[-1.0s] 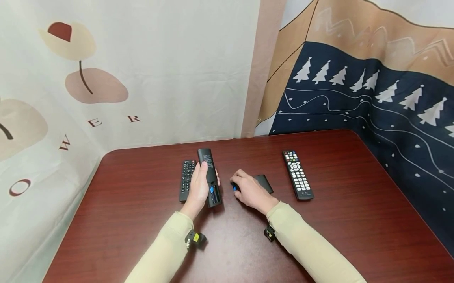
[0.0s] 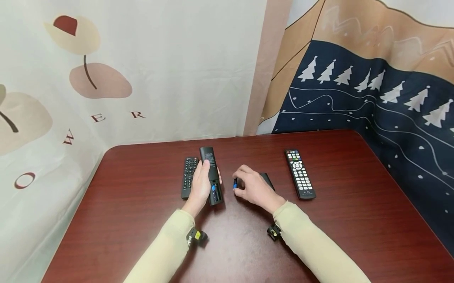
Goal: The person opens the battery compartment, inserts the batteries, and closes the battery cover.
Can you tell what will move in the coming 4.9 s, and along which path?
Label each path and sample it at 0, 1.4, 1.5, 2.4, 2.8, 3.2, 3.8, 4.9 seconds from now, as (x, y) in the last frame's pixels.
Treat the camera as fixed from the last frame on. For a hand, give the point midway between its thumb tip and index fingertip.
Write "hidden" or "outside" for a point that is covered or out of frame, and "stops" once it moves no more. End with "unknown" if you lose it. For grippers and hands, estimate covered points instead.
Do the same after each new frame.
blue and black battery: (236, 183) (225, 191) stops
right hand: (227, 184) (217, 192) (217, 192) (215, 195) (215, 196) (215, 197) (216, 197) (220, 197)

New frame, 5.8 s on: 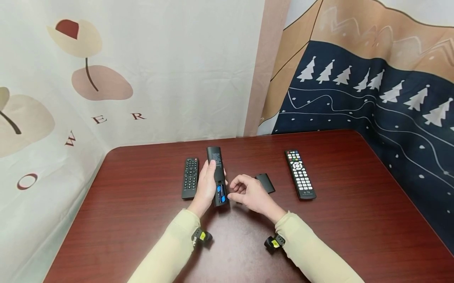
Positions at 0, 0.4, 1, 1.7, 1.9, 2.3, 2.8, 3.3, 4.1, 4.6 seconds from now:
black battery cover: (265, 183) (265, 183) (263, 182) (261, 181) (261, 181) (261, 181) (260, 181) (259, 181) (255, 182) (249, 183)
right hand: (225, 194) (231, 190) (244, 181) (250, 181) (253, 182) (256, 182) (257, 183) (256, 185) (252, 187) (246, 187)

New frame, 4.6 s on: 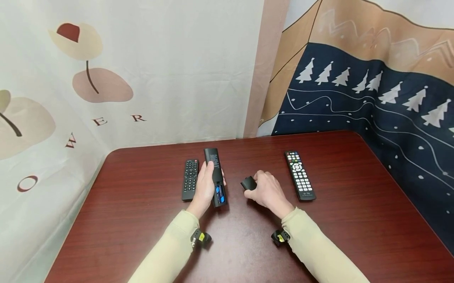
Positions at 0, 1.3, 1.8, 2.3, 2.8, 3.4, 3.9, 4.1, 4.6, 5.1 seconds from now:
black battery cover: (249, 184) (235, 188) (230, 190) (228, 188) (227, 187) (224, 192) stops
right hand: (246, 188) (231, 192) (225, 192) (223, 190) (221, 190) (213, 191) stops

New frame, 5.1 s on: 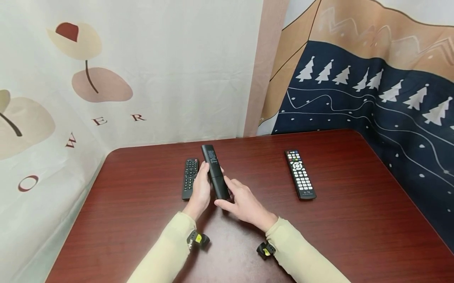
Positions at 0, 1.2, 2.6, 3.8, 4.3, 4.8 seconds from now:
long black remote control: (216, 173) (202, 173) (177, 178) (168, 181) stops
black battery cover: (222, 189) (205, 191) (179, 196) hidden hidden hidden
left hand: (205, 162) (193, 162) (169, 165) (160, 170) (160, 172) (161, 175)
right hand: (212, 188) (216, 189) (226, 185) (236, 181) (239, 181) (243, 178)

